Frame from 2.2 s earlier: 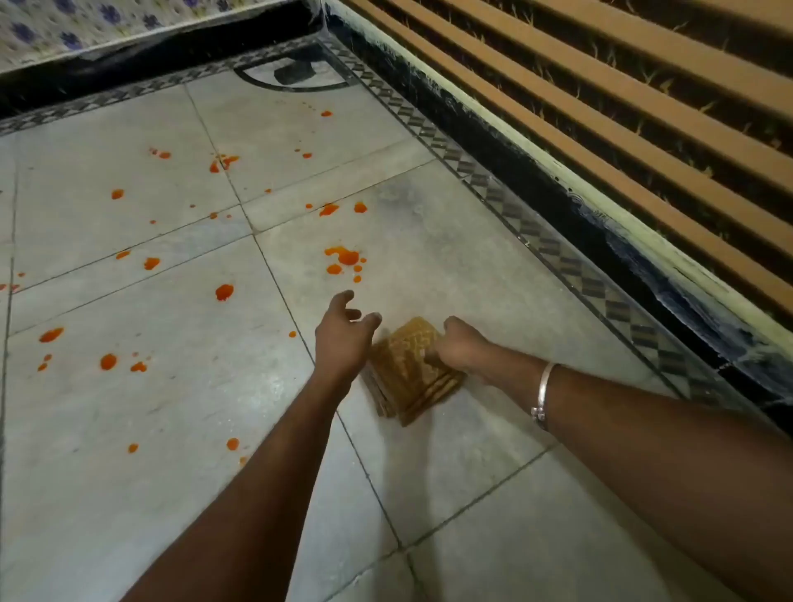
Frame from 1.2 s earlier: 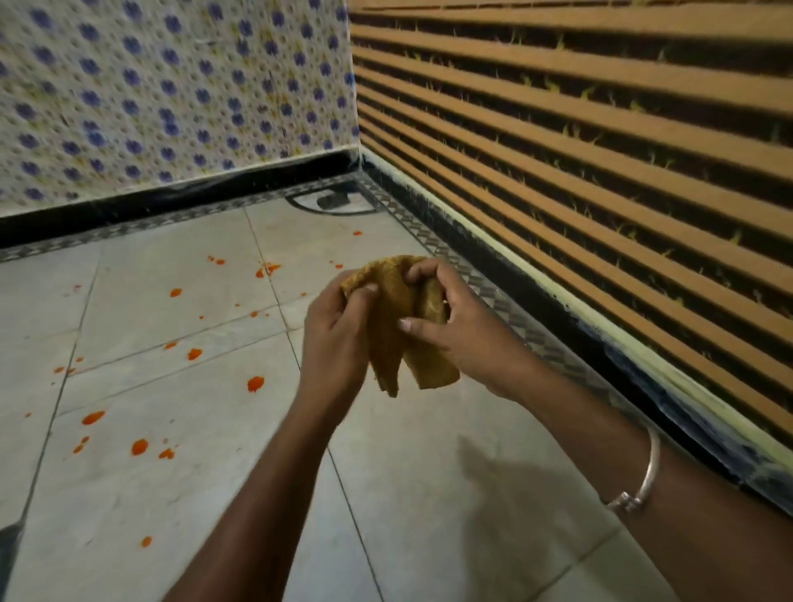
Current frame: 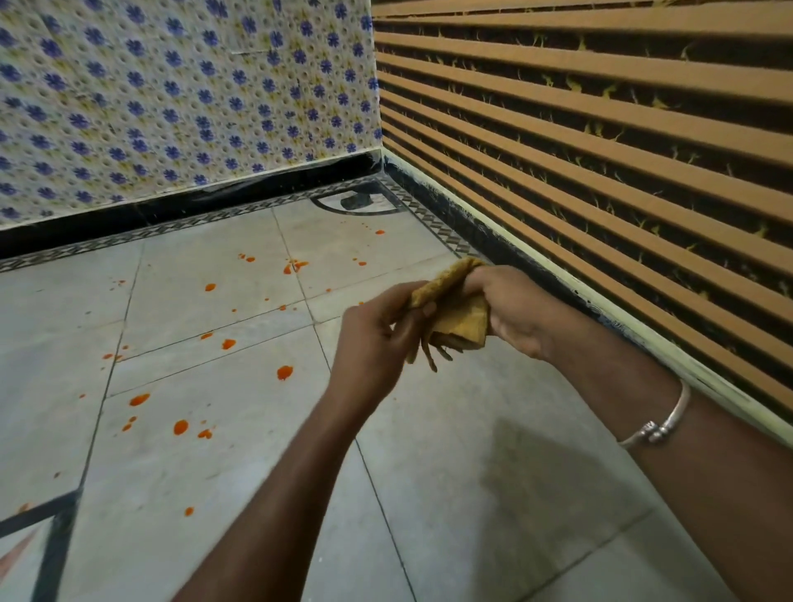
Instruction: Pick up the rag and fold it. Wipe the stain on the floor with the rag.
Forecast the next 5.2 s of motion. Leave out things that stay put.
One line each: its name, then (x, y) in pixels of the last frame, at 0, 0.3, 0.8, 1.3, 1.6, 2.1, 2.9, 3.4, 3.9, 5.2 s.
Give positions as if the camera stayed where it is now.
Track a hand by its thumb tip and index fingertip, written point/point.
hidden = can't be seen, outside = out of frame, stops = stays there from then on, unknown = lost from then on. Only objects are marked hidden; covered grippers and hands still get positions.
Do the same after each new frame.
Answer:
mustard-yellow rag: (450, 310) (461, 302) (431, 338) (426, 395) (364, 373) (363, 378) (400, 378) (406, 369) (380, 345) (361, 370)
left hand: (426, 303)/(435, 285) (465, 335)/(468, 298) (410, 337)/(422, 317) (419, 387)/(417, 378) (356, 364)/(355, 359) (364, 369)/(367, 358) (427, 373)/(414, 348) (437, 368)/(422, 343) (406, 338)/(388, 319) (389, 360)/(363, 342)
right hand: (459, 285)/(444, 287) (453, 288)/(452, 283) (441, 277)/(434, 302) (429, 368)/(430, 366) (426, 352)/(424, 358) (430, 389)/(431, 375) (443, 361)/(454, 343) (443, 362)/(455, 343) (442, 364)/(452, 342) (435, 367)/(444, 346)

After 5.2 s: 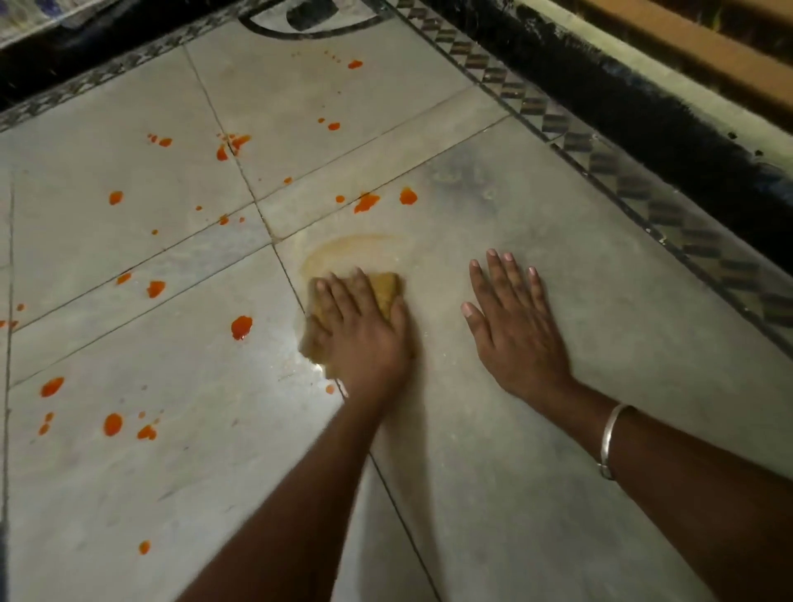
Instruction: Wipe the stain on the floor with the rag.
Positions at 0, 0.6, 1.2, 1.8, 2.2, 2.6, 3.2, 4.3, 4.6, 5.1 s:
mustard-yellow rag: (352, 318) (375, 305) (293, 408) (324, 396) (305, 367) (327, 356) (321, 386) (308, 407) (293, 410) (300, 397)
left hand: (394, 298)/(349, 270) (412, 295)/(393, 259) (330, 378)/(284, 351) (365, 370)/(331, 330) (338, 337)/(302, 312) (301, 326)/(322, 323) (278, 390)/(288, 375) (275, 412)/(281, 393) (256, 391)/(268, 384) (310, 434)/(291, 379)
right hand: (471, 304)/(482, 262) (469, 309)/(478, 267) (404, 376)/(408, 325) (417, 414)/(418, 357) (420, 416)/(424, 357) (419, 419)/(427, 355) (420, 417)/(428, 354) (346, 434)/(343, 353) (317, 444)/(301, 371) (332, 423)/(311, 375)

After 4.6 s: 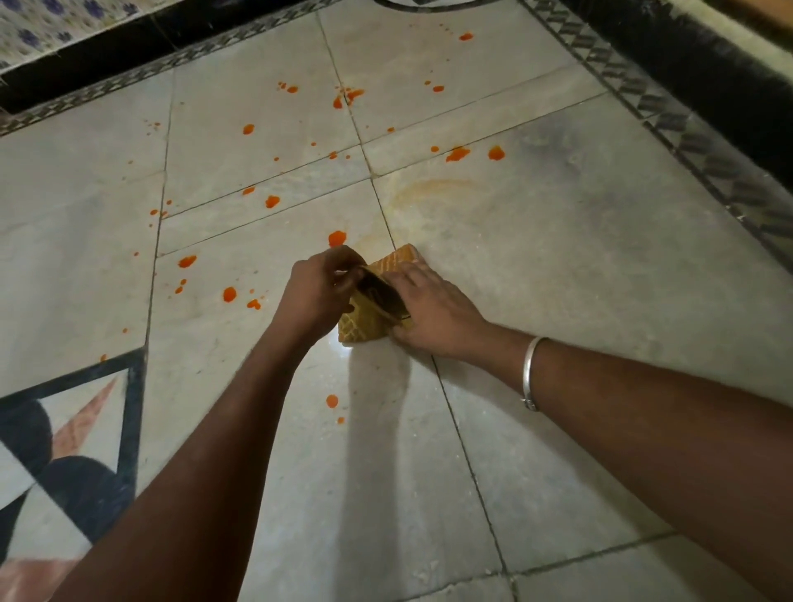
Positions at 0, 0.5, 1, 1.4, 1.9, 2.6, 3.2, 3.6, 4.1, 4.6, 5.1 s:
mustard-yellow rag: (377, 295) (383, 290) (373, 299) (357, 316) (360, 346) (315, 380) (332, 428) (307, 406) (304, 406) (300, 329) (256, 354)
left hand: (356, 268)/(364, 267) (386, 318)/(378, 273) (365, 338)/(366, 321) (383, 304)/(364, 268) (399, 329)/(364, 293) (354, 361)/(317, 328) (370, 401)/(323, 376) (339, 376)/(294, 360) (332, 374)/(286, 360) (330, 324)/(304, 288) (275, 323)/(257, 293)
right hand: (389, 329)/(385, 271) (403, 316)/(392, 277) (406, 326)/(399, 315) (433, 320)/(441, 277) (436, 328)/(441, 285) (410, 374)/(408, 325) (412, 371)/(410, 325) (414, 371)/(411, 326) (412, 373)/(411, 331) (338, 298)/(340, 254) (326, 332)/(351, 291)

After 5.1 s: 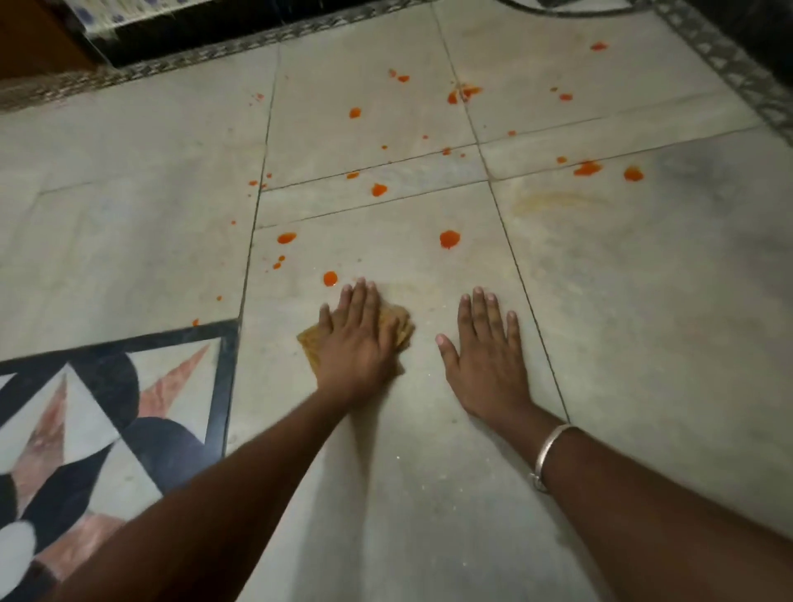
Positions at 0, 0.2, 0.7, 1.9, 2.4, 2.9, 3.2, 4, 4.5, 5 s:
mustard-yellow rag: (354, 345) (363, 390) (359, 377) (364, 329) (291, 324) (283, 295) (303, 327) (258, 342) (236, 398) (240, 398)
left hand: (390, 318)/(368, 283) (407, 357)/(381, 322) (403, 348)/(376, 310) (406, 300)/(371, 270) (333, 295)/(287, 274) (261, 281)/(264, 274) (242, 292)/(223, 280) (284, 316)/(259, 291) (284, 369)/(233, 343) (212, 373)/(215, 373)
right hand: (443, 336)/(467, 297) (418, 340)/(435, 306) (423, 342)/(438, 304) (425, 343)/(439, 305) (425, 343)/(440, 309) (392, 324)/(409, 285) (387, 330)/(401, 290) (380, 345)/(388, 308) (375, 339)/(386, 300) (297, 365)/(303, 319)

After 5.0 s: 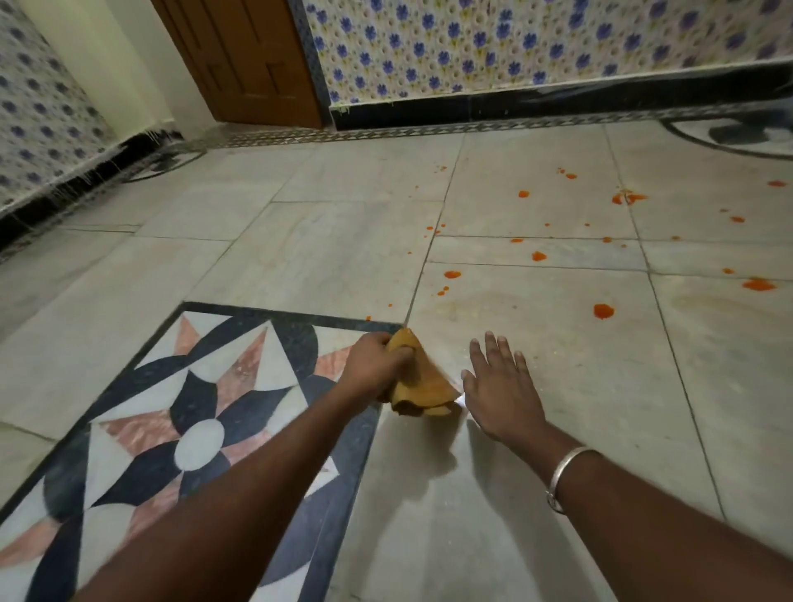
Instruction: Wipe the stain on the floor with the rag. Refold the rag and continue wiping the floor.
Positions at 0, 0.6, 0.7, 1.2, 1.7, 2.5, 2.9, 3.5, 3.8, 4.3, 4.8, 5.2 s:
mustard-yellow rag: (419, 377) (467, 257) (478, 215) (567, 185) (654, 216) (680, 248) (613, 308) (583, 307) (563, 291) (561, 305) (578, 319) (571, 315)
left hand: (408, 351)/(405, 353) (469, 219)/(466, 238) (478, 167)/(482, 189) (560, 138)/(558, 162) (648, 173)/(632, 180) (660, 244)/(672, 232) (594, 281)/(570, 271) (619, 302)/(594, 279) (595, 286)/(576, 266) (594, 295)/(568, 275) (616, 307)/(585, 287) (613, 308)/(576, 284)
right hand: (468, 368)/(477, 334) (495, 236)/(502, 208) (505, 185)/(511, 154) (569, 143)/(578, 129) (712, 201)/(667, 201) (697, 194)/(688, 205) (691, 305)/(687, 294) (646, 335)/(665, 310) (654, 335)/(667, 311) (657, 336)/(667, 311) (657, 335)/(667, 313) (661, 331)/(665, 310)

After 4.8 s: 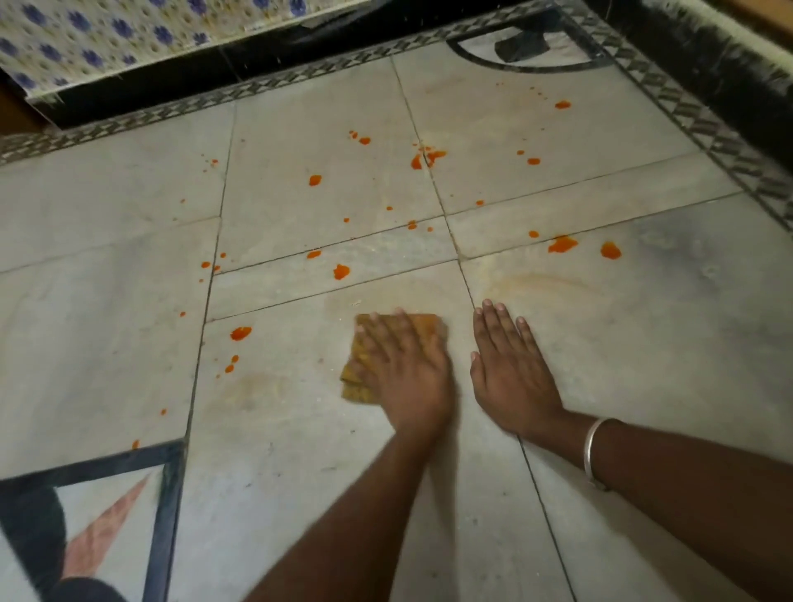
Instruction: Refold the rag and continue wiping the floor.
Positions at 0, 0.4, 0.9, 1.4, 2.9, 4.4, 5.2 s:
mustard-yellow rag: (393, 359) (385, 354) (353, 343) (544, 314) (588, 293) (574, 237) (551, 246)
left hand: (427, 333)/(392, 310) (426, 332)/(383, 308) (385, 346)/(365, 327) (542, 276)/(530, 276) (656, 323)/(649, 270) (578, 215)/(572, 214) (604, 241)/(572, 207)
right hand: (477, 353)/(485, 314) (477, 352)/(482, 311) (489, 349)/(490, 311) (626, 325)/(641, 285) (666, 290)/(689, 268) (636, 309)/(668, 283) (636, 255)/(662, 233)

